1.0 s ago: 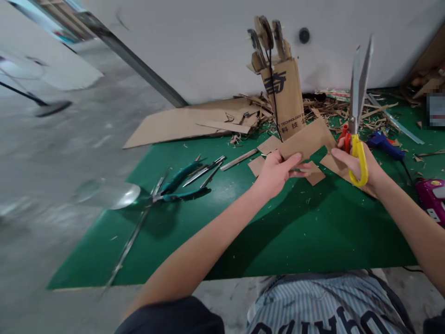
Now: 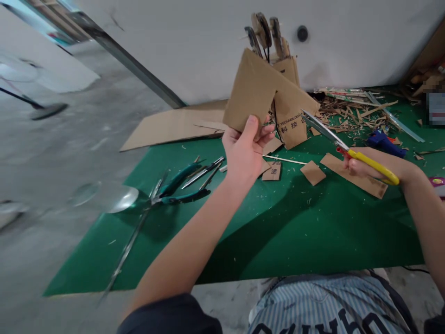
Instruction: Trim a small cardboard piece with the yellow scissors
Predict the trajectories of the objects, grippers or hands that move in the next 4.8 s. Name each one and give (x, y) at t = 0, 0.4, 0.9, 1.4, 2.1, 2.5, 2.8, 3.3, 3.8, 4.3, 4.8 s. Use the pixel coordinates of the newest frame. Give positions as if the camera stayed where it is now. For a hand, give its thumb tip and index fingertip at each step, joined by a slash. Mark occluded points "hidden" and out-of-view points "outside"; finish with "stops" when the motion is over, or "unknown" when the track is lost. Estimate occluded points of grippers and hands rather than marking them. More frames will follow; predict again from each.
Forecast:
yellow-handled scissors: (349, 151) (339, 149) (337, 150) (337, 151) (337, 150) (336, 152) (333, 153) (321, 159) (341, 143) (331, 154) (332, 153)
small brown cardboard piece: (250, 93) (272, 111) (283, 121) (284, 121) (284, 121) (288, 128) (285, 134) (273, 144) (273, 129) (272, 109) (280, 114)
left hand: (256, 110)/(257, 114) (280, 125)/(276, 127) (291, 132)/(285, 133) (293, 133)/(289, 134) (294, 134)/(290, 134) (295, 140)/(294, 142) (295, 143)/(294, 148) (281, 152)/(278, 150) (281, 139)/(269, 133) (290, 118)/(279, 117) (297, 122)/(287, 120)
right hand: (342, 165)/(351, 169) (331, 159)/(345, 165) (328, 164)/(341, 167) (328, 161)/(340, 168) (328, 162)/(341, 165) (326, 164)/(341, 168) (326, 163)/(343, 170) (314, 168)/(334, 178) (328, 153)/(332, 168) (322, 167)/(325, 167) (321, 165)/(330, 169)

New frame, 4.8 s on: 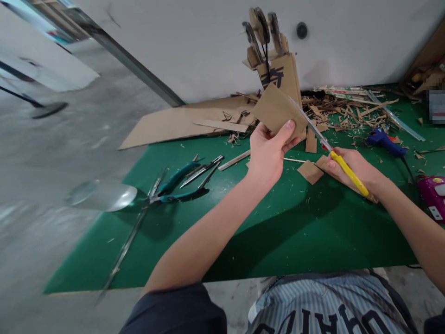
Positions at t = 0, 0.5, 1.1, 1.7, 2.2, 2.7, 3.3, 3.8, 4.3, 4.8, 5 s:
yellow-handled scissors: (332, 152) (332, 153) (333, 152) (342, 141) (332, 149) (331, 151) (330, 151) (331, 150) (343, 142) (333, 150) (333, 150)
small brown cardboard piece: (279, 112) (280, 114) (285, 119) (280, 113) (281, 116) (287, 121) (287, 124) (288, 122) (287, 112) (289, 116) (290, 117)
left hand: (296, 120)/(286, 118) (299, 122)/(289, 121) (301, 127)/(295, 124) (285, 121)/(279, 113) (297, 122)/(284, 110) (306, 126)/(297, 121) (306, 128)/(298, 124) (304, 128)/(295, 120) (294, 120)/(283, 108) (296, 121)/(286, 110) (296, 122)/(288, 115)
right hand: (320, 163)/(329, 168) (321, 162)/(340, 169) (324, 158)/(342, 168) (333, 149)/(329, 159) (323, 160)/(324, 164) (320, 158)/(335, 170) (320, 158)/(332, 172) (319, 157)/(333, 166) (330, 155)/(334, 158) (323, 161)/(329, 161) (322, 162)/(329, 161)

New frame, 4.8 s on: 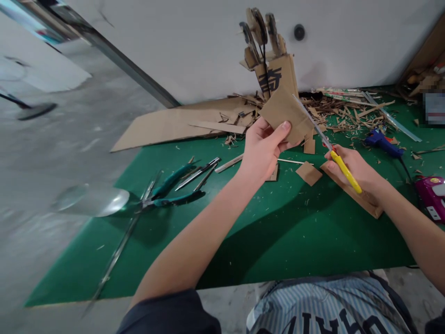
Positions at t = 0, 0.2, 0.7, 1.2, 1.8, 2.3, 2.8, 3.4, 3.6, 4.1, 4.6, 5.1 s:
small brown cardboard piece: (288, 117) (289, 118) (290, 119) (294, 124) (290, 121) (289, 122) (290, 122) (292, 125) (291, 125) (296, 129) (298, 130) (287, 125)
left hand: (295, 122)/(284, 111) (294, 123)/(286, 116) (293, 127)/(290, 118) (296, 131)/(294, 126) (293, 127)/(290, 123) (293, 127)/(290, 123) (293, 128)/(290, 125) (296, 131)/(293, 129) (295, 131)/(292, 130) (301, 134)/(298, 133) (305, 135)/(299, 135) (289, 128)/(291, 120)

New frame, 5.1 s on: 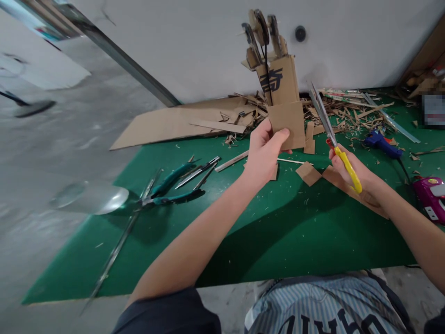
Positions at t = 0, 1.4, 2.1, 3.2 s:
yellow-handled scissors: hidden (332, 155) (331, 155) (341, 142)
left hand: (289, 128)/(291, 120) (291, 134)/(286, 134) (296, 139)/(291, 137) unknown

